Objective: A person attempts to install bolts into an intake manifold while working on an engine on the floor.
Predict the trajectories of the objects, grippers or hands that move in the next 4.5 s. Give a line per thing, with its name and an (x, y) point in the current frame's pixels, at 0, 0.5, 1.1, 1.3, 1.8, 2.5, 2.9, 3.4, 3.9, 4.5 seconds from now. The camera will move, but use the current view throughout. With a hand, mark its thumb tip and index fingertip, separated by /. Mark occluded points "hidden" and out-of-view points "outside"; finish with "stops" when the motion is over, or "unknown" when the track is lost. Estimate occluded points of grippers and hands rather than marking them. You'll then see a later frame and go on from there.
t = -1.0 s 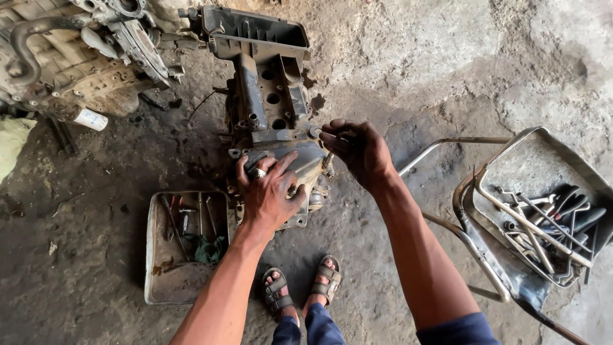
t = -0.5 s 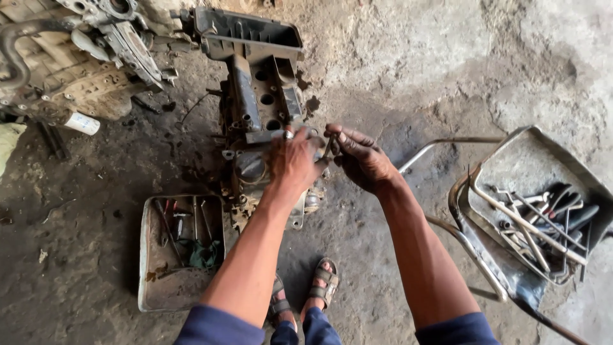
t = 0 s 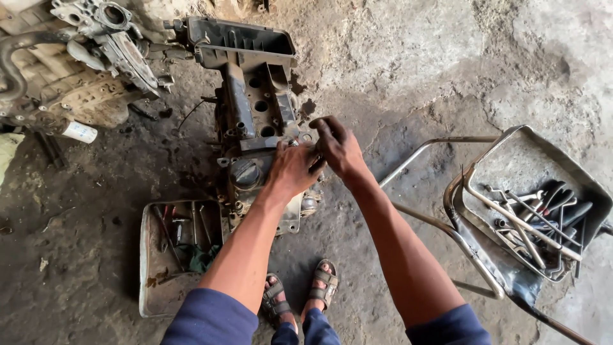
left hand: (329, 159)/(317, 163) (320, 165)/(318, 161) (326, 159)/(319, 162) (317, 162)/(315, 164) (326, 158)/(318, 165) (326, 158)/(318, 164) (318, 170)/(315, 162) (320, 168)/(320, 155) (313, 165)/(311, 168) (321, 165)/(317, 167)
right hand: (317, 121)/(310, 122) (336, 146)/(327, 135) (331, 127)/(322, 117) (334, 137)/(320, 125) (306, 136)/(305, 128) (334, 133)/(320, 126) (317, 142)/(320, 138) (318, 145)/(315, 129) (318, 147)/(312, 134) (307, 141)/(322, 145)

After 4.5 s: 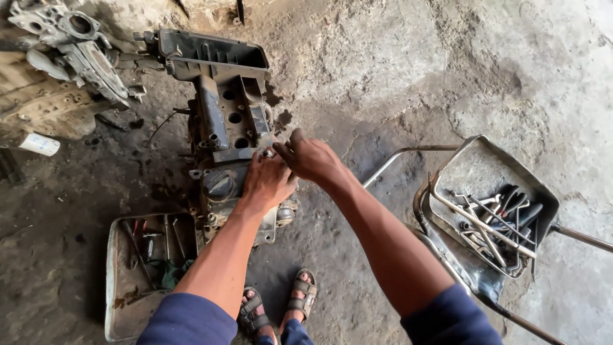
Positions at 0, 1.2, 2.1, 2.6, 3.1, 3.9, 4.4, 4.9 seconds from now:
small metal socket wrench: hidden (295, 174) (294, 177) (294, 184) (289, 182) (287, 180) (298, 152) (298, 92)
left hand: (293, 174)/(289, 176) (275, 159)/(280, 149) (282, 159)/(282, 153) (285, 159)/(283, 155) (284, 149)/(281, 147) (266, 138)/(275, 146) (266, 149)/(273, 143) (269, 142)/(271, 136)
right hand: (278, 151)/(293, 154) (298, 177)/(299, 175) (295, 182)/(297, 180) (292, 181)/(291, 197) (292, 181)/(282, 197) (293, 182)/(278, 195) (297, 156)/(284, 165) (283, 101)/(287, 98)

